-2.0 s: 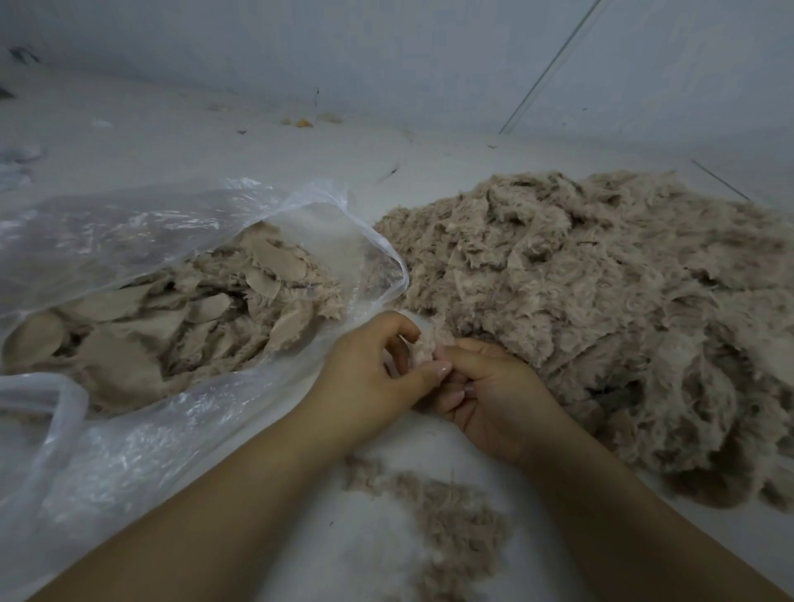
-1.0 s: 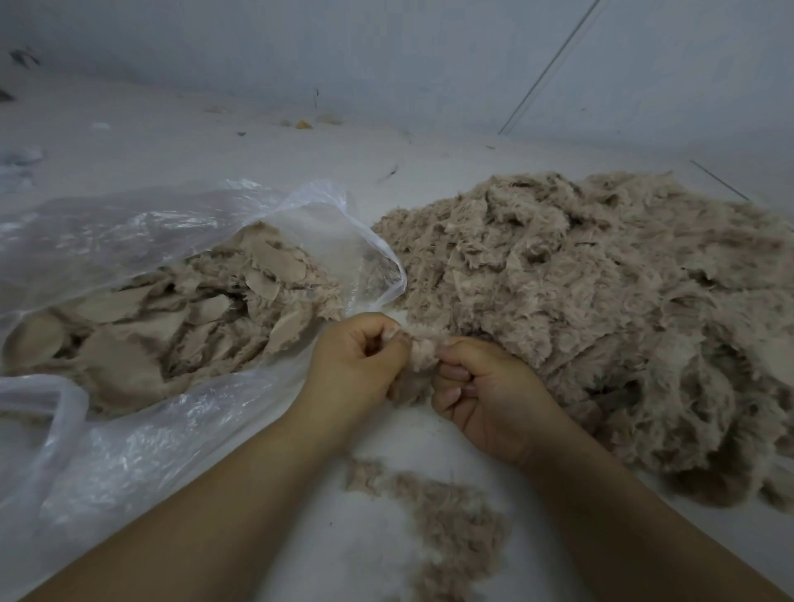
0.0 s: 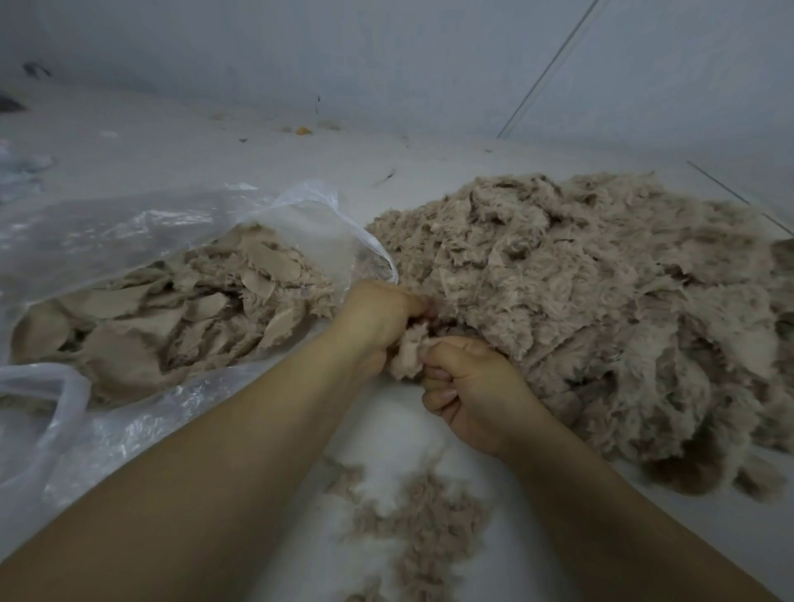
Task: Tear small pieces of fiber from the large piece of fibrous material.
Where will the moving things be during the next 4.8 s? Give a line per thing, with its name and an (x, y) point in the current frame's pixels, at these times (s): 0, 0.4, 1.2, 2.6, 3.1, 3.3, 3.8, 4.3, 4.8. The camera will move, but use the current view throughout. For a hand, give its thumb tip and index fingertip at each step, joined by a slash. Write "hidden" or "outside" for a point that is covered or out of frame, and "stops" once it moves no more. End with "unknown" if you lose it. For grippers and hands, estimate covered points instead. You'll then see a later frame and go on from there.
left hand: (428, 309)/(428, 315) (421, 329)/(403, 348) (424, 369)/(407, 364) (407, 340)/(424, 315) (433, 365)/(439, 338) (431, 393)/(450, 346) (406, 330)/(416, 339) (422, 290)/(472, 204) (404, 328)/(425, 325)
right hand: (417, 353)/(438, 358) (412, 344)/(417, 350) (417, 326)/(410, 350) (441, 317)/(419, 349) (439, 317)/(424, 331) (441, 317)/(429, 336) (450, 311)/(435, 333) (456, 310)/(447, 336) (477, 298)/(451, 336)

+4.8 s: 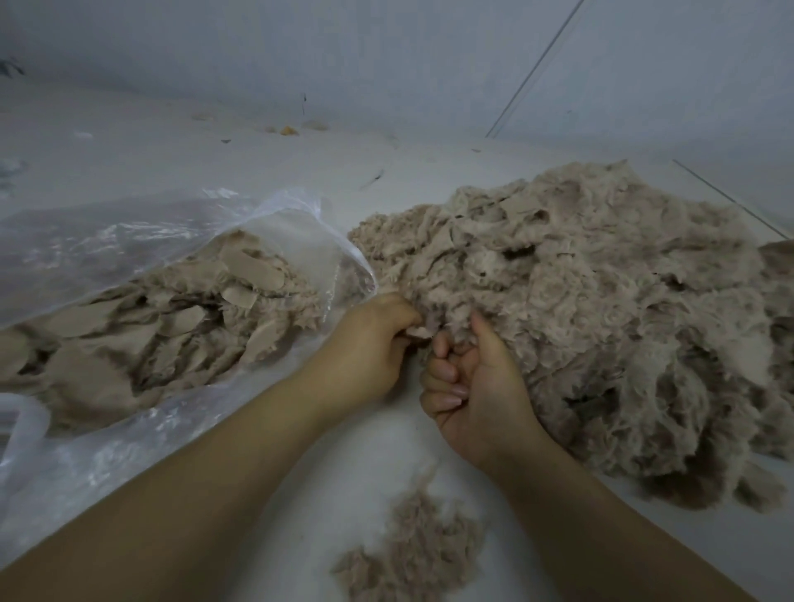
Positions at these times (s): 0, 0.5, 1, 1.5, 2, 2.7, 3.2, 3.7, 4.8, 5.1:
large heap of beige furry fabric: (586, 304) (575, 299) (566, 302) (568, 302) (573, 304) (570, 306) (564, 306) stops
small beige fur fabric piece: hidden hidden hidden hidden (414, 350) (390, 362) (396, 361) (384, 344) (392, 371) (383, 369)
left hand: (393, 339)/(415, 335) (384, 379)/(380, 373) (381, 341)/(369, 319) (401, 355)/(383, 386) (385, 330)/(368, 368) (411, 385)/(406, 405) (377, 389)/(344, 408) (400, 358)/(389, 363) (376, 338)/(379, 352) (378, 314)/(373, 357)
right hand: (468, 306)/(442, 348) (455, 312)/(423, 347) (441, 317)/(400, 347) (418, 328)/(411, 354) (417, 328)/(417, 347) (410, 330)/(415, 350) (412, 333)/(410, 347) (403, 345)/(401, 363) (403, 338)/(403, 364) (396, 348)/(394, 369)

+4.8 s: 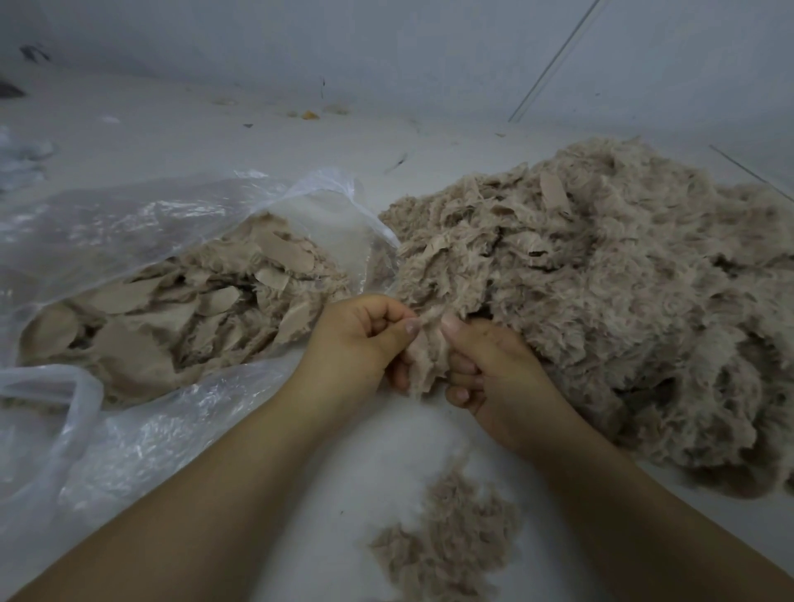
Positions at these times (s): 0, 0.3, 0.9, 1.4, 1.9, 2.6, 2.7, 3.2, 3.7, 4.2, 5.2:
small beige fur fabric piece: (427, 354) (417, 352) (424, 354) (371, 285) hidden hidden hidden hidden hidden hidden hidden
small beige fur fabric piece: hidden hidden hidden hidden (453, 304) (432, 316) (429, 332) (428, 325) (440, 330) (446, 333) (437, 330)
left hand: (409, 321)/(413, 335) (412, 297)/(405, 340) (422, 332)/(410, 358) (354, 280)/(356, 293) (412, 307)/(435, 294) (396, 317)/(381, 334) (407, 323)/(394, 325) (342, 305)/(341, 306) (352, 304)/(346, 306) (372, 317)/(367, 330) (353, 318)/(376, 318)
right hand: (439, 321)/(440, 346) (429, 331)/(429, 352) (432, 326)/(419, 353) (443, 330)/(442, 353) (447, 327)/(440, 352) (462, 314)/(462, 317) (448, 319)/(447, 317) (455, 317)/(471, 329) (464, 314)/(485, 335) (467, 325)/(485, 339) (439, 331)/(433, 351)

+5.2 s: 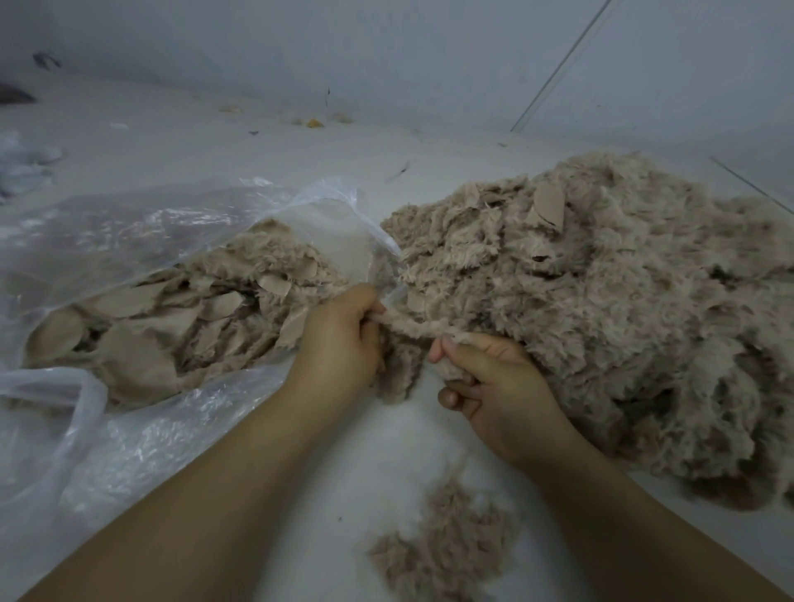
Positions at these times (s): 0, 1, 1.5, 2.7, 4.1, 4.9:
small beige fur fabric piece: (437, 338) (424, 339) (434, 355) (442, 337) (436, 349) (432, 362)
left hand: (354, 325)/(377, 325) (448, 335)/(419, 341) (423, 317)/(428, 322) (458, 340)/(446, 362) (431, 320)/(448, 357) (410, 315)/(420, 350)
right hand: (439, 338)/(433, 358) (424, 355)/(417, 356) (428, 354)/(420, 363) (441, 334)/(436, 342) (451, 325)/(456, 361) (445, 336)/(448, 359)

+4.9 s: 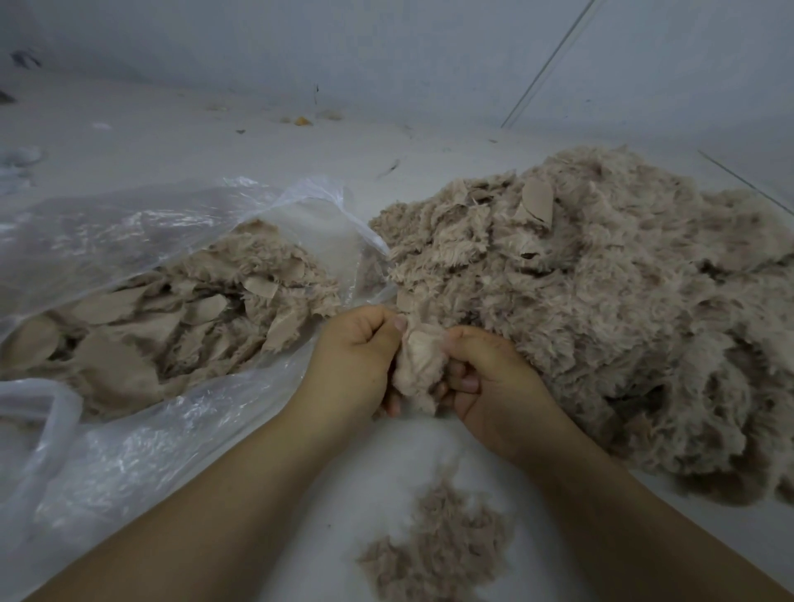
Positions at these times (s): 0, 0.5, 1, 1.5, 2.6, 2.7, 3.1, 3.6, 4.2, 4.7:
small beige fur fabric piece: (422, 362) (420, 366) (418, 359) (421, 349) (426, 344) (437, 353) (435, 346) (438, 344) (441, 348) (436, 350)
left hand: (399, 316)/(410, 350) (416, 324)/(404, 355) (391, 315)/(406, 351) (406, 325)/(409, 343) (411, 345)/(400, 345) (422, 355)/(409, 352) (406, 332)/(398, 340) (427, 477)/(419, 493) (443, 396)/(432, 407) (443, 354)/(406, 397)
right hand: (435, 336)/(438, 360) (428, 346)/(422, 364) (433, 340)/(435, 359) (430, 349)/(424, 346) (438, 334)/(428, 346) (427, 335)/(407, 344) (443, 322)/(419, 331) (442, 317)/(423, 324) (443, 319)/(413, 335) (434, 324)/(411, 340)

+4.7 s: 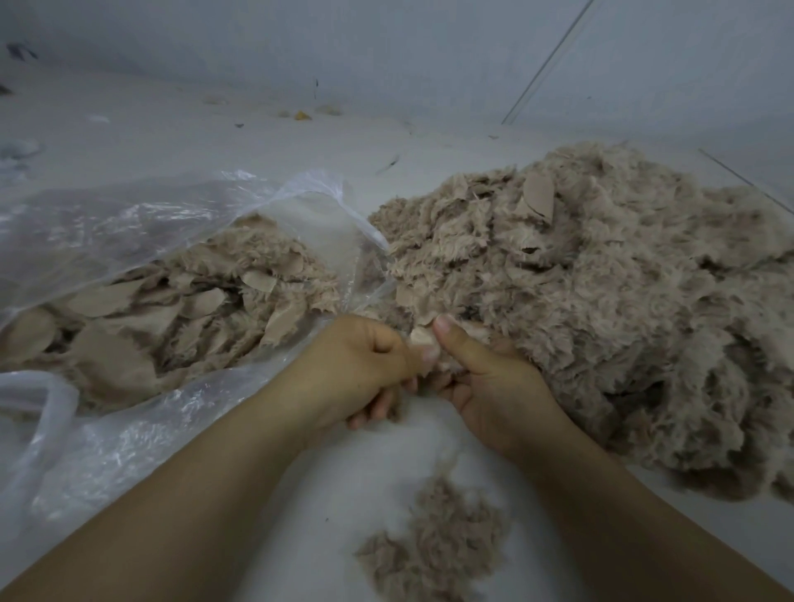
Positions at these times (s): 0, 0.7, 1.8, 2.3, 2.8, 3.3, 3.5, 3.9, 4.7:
small beige fur fabric piece: hidden (395, 339) (415, 350) (411, 351) (418, 359) (410, 342) (417, 354) (419, 359) (420, 339)
left hand: (441, 348)/(404, 391) (392, 347)/(388, 325) (388, 332)/(423, 307) (380, 328)/(411, 301) (379, 322)/(404, 300) (440, 330)/(409, 326) (402, 319)/(411, 336) (401, 308)/(405, 349) (396, 312)/(408, 340)
right hand: (433, 318)/(410, 335) (446, 313)/(424, 338) (416, 340)/(399, 335) (421, 340)/(421, 352) (424, 345)/(429, 357) (422, 341)/(420, 352) (424, 335)/(416, 344) (426, 343)/(415, 348) (423, 354)/(406, 357)

